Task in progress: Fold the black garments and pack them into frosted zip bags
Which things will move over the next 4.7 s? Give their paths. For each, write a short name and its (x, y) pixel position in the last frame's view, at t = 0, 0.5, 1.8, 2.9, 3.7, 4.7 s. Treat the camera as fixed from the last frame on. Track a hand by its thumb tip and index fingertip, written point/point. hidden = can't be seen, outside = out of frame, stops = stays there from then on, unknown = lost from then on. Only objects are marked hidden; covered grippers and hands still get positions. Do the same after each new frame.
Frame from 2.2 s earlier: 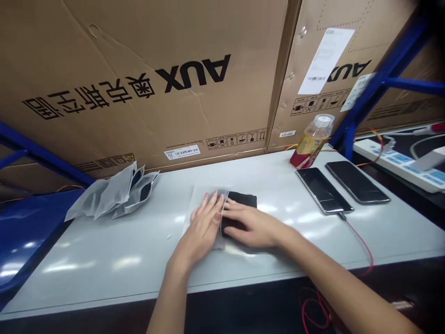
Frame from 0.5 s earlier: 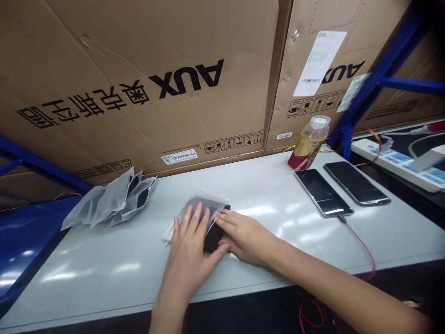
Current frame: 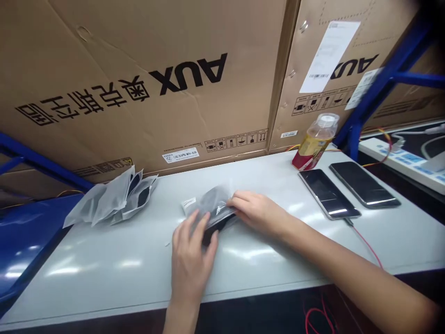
frosted zip bag: (210, 210) (217, 213) (221, 213) (231, 240) (233, 242) (227, 239)
plain black garment: (213, 217) (219, 215) (224, 215) (233, 240) (235, 241) (227, 238)
left hand: (212, 232)/(209, 213) (203, 237)/(208, 223) (230, 230)/(233, 211) (238, 244)/(236, 218) (237, 249)/(238, 222) (257, 263)/(256, 232)
right hand: (234, 207)/(228, 209) (248, 209)/(240, 211) (256, 220)/(240, 215) (252, 276)/(251, 276) (261, 226)/(257, 228) (255, 213)/(253, 219)

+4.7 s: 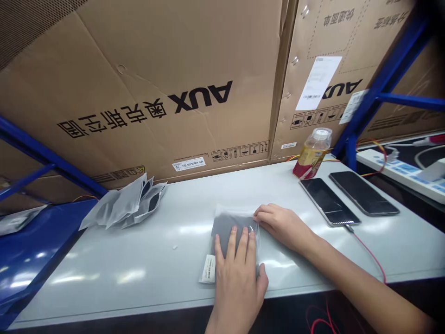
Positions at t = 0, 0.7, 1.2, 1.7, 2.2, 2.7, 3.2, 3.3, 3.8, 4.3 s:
frosted zip bag: (233, 241) (235, 243) (216, 224) (122, 199) (119, 201) (119, 201) (119, 201) (119, 201) (116, 200) (149, 213)
plain black garment: (233, 241) (236, 243) (221, 219) (134, 195) (130, 192) (130, 192) (130, 192) (130, 192) (127, 194) (163, 206)
left hand: (262, 265)/(260, 235) (264, 298)/(266, 263) (193, 253)/(202, 242) (142, 197)/(137, 195) (247, 251)/(249, 226) (245, 250)/(249, 224) (245, 251)/(250, 225) (248, 252)/(250, 226) (127, 209)/(123, 197) unknown
right hand: (259, 218)/(257, 224) (275, 246)/(260, 234) (279, 243)/(267, 224) (279, 239)/(267, 233) (260, 250)/(256, 230) (259, 251)/(256, 223) (257, 253)/(255, 224) (256, 254)/(254, 225) (257, 255)/(255, 228) (260, 251)/(257, 226)

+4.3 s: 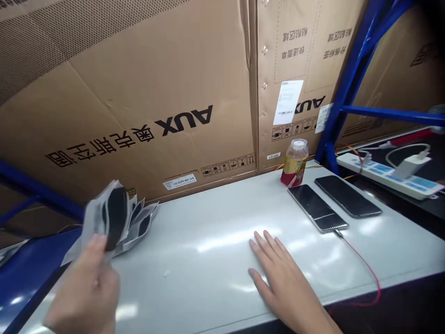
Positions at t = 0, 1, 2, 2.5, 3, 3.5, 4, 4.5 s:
frosted zip bag: (138, 238) (226, 266) (152, 265) stops
plain black garment: (148, 227) (253, 253) (253, 251) (247, 248) (254, 266) (258, 256) (268, 232) (268, 232)
frosted zip bag: (139, 228) (139, 228) (139, 228) (139, 228) (139, 228) (139, 228) (139, 228) (146, 214)
black garment with white logo: (144, 225) (144, 225) (144, 225) (144, 225) (144, 225) (144, 225) (144, 225) (151, 211)
right hand: (254, 269)/(249, 241) (262, 247)/(260, 242) (307, 238)/(315, 217) (316, 242)/(324, 210) unknown

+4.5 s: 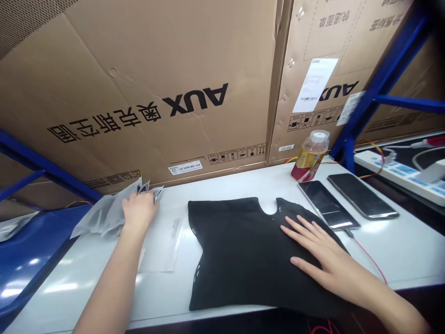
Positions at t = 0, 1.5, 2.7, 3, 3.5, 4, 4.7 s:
frosted zip bag: (150, 198) (233, 240) (237, 248) (235, 251) (240, 247) (242, 260) (250, 277)
black garment with white logo: (154, 195) (235, 240) (241, 255) (241, 258) (244, 252) (255, 267) (256, 279)
left hand: (158, 199)/(153, 200) (231, 254)/(241, 255) (222, 256)/(234, 240) (229, 266)/(238, 245) (232, 262)/(245, 254) (242, 292)/(233, 241) (203, 270)/(200, 286)
right hand: (293, 259)/(282, 228) (262, 249)/(261, 258) (266, 248)/(251, 245) (258, 257)/(245, 249) (251, 258)/(248, 258) (274, 258)/(258, 254) (302, 252)/(295, 263)

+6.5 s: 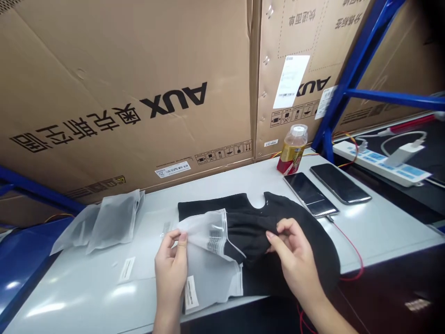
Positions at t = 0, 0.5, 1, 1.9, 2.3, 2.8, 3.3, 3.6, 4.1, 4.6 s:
frosted zip bag: (209, 260) (199, 255) (201, 259) (147, 246) stops
black garment with white logo: (247, 238) (243, 252) (244, 251) (258, 234) (276, 223) (251, 261) (257, 240) (259, 241) (264, 245) (261, 253)
left hand: (186, 233)/(184, 236) (183, 229)/(183, 232) (183, 231)/(183, 231) (137, 222)/(134, 213) (229, 247)/(236, 235) (202, 238)/(213, 234) (217, 246)/(214, 225) (217, 253)/(221, 241) (202, 208)/(210, 214) unknown
right hand: (268, 232)/(276, 236) (244, 226)/(242, 228) (262, 239)/(272, 249) (261, 215)/(266, 199) (281, 205)/(280, 205) (261, 249)/(253, 225) (263, 196)/(267, 204) (271, 197)/(273, 198) (286, 264)/(289, 263) (283, 207)/(285, 203)

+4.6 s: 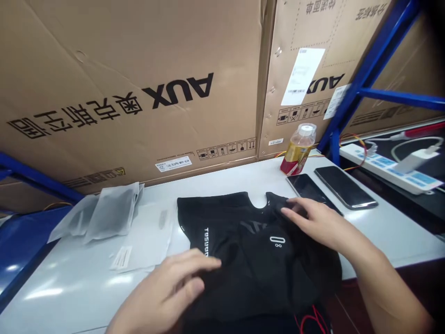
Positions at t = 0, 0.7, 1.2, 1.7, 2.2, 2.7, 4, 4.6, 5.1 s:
black garment with white logo: (261, 255) (259, 239) (252, 242) stops
frosted zip bag: (113, 212) (113, 212) (113, 212) (112, 209) (32, 200) (215, 260) (220, 268) (233, 279) (143, 233)
black garment: (113, 212) (113, 212) (113, 212) (112, 209) (29, 200) (216, 259) (220, 269) (237, 293) hidden
right hand: (284, 208)/(287, 203) (288, 212)/(287, 191) (272, 241)/(265, 214) (269, 245)/(262, 218) (269, 244)/(263, 219) (217, 283)/(209, 279) (270, 232)/(259, 237) (249, 266)/(228, 264) unknown

